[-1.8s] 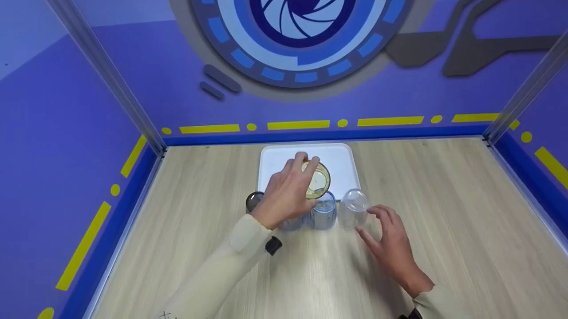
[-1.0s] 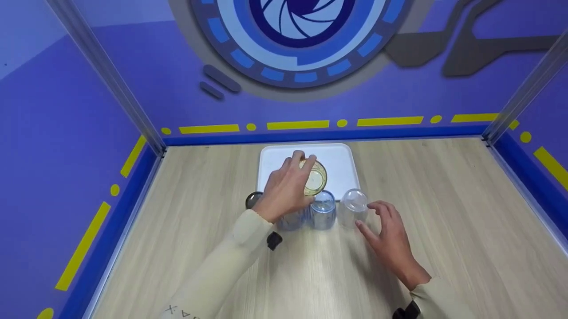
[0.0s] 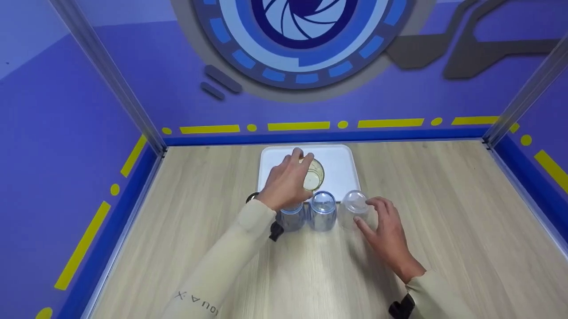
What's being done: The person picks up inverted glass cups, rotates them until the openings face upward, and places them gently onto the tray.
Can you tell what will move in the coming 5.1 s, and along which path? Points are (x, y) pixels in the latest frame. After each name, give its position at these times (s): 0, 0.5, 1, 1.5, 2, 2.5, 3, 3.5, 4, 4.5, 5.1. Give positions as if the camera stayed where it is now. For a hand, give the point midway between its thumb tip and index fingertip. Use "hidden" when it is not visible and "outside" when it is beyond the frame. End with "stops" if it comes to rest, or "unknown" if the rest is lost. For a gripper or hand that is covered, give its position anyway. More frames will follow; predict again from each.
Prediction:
right hand: (364, 214) (362, 211) (362, 208) (360, 207) (358, 207) (358, 206) (356, 205) (356, 204) (359, 204) (362, 204) unknown

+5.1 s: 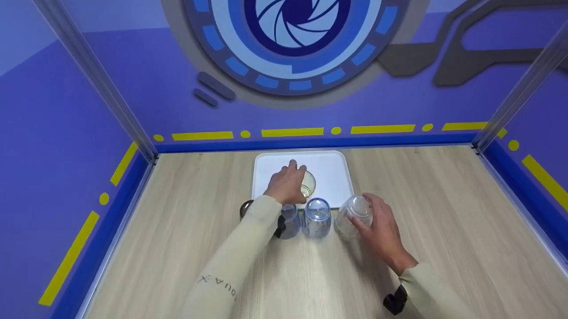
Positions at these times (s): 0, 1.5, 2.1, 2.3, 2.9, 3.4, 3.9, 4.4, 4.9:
clear glass cup: hidden (355, 218) (357, 218) (357, 218) (358, 216) (359, 214) (359, 212) (360, 209) (360, 206)

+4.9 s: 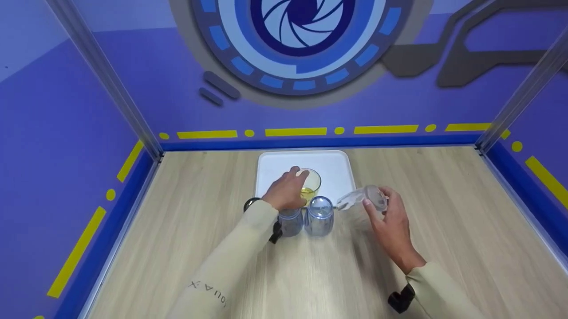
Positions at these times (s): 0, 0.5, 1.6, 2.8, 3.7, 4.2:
left hand: (309, 189) (310, 190) (314, 198) (325, 207) (334, 208) (336, 209)

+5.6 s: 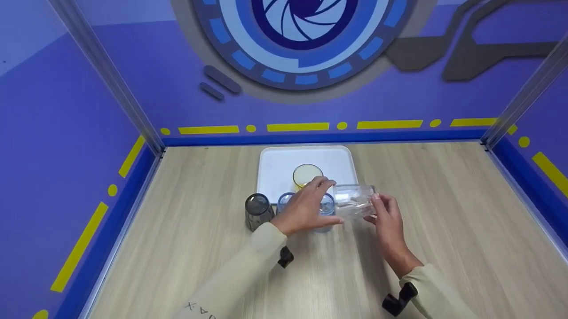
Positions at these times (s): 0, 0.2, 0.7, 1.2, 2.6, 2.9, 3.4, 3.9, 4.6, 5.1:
clear glass cup: (354, 201) (355, 201) (356, 201) (357, 200) (357, 199) (357, 199) (355, 197) (351, 194) (342, 190) (336, 187)
left hand: (343, 205) (344, 204) (346, 203) (348, 201) (351, 199) (351, 199) (350, 198) (345, 195) (336, 192) (332, 188)

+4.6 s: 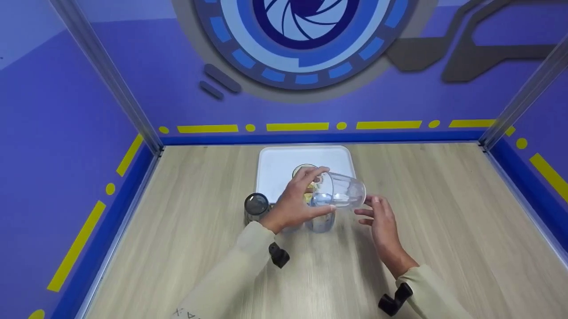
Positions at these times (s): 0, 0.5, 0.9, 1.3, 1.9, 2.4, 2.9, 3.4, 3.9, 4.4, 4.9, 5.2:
clear glass cup: (342, 191) (336, 187) (331, 183) (327, 181) (319, 177) (311, 176) (304, 176) (299, 175) (293, 175) (288, 175) (284, 174) (281, 174)
left hand: (336, 192) (332, 188) (328, 185) (324, 183) (317, 178) (309, 178) (301, 178) unknown
right hand: (372, 200) (370, 200) (365, 202) (362, 201) (354, 203) (350, 204) (346, 206) (345, 206) (341, 208) (339, 209) stops

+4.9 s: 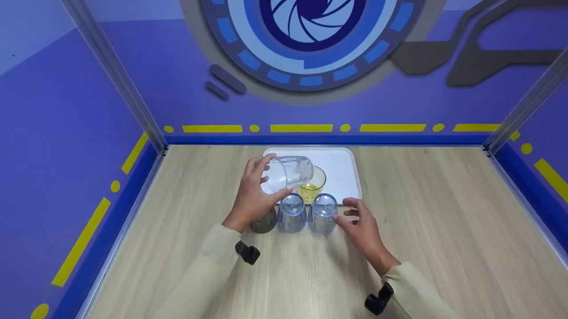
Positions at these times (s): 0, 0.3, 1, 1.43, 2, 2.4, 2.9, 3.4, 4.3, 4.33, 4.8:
clear glass cup: (288, 175) (285, 175) (281, 174) (279, 174) (278, 174) (278, 174) (278, 175) (278, 176) (276, 177) stops

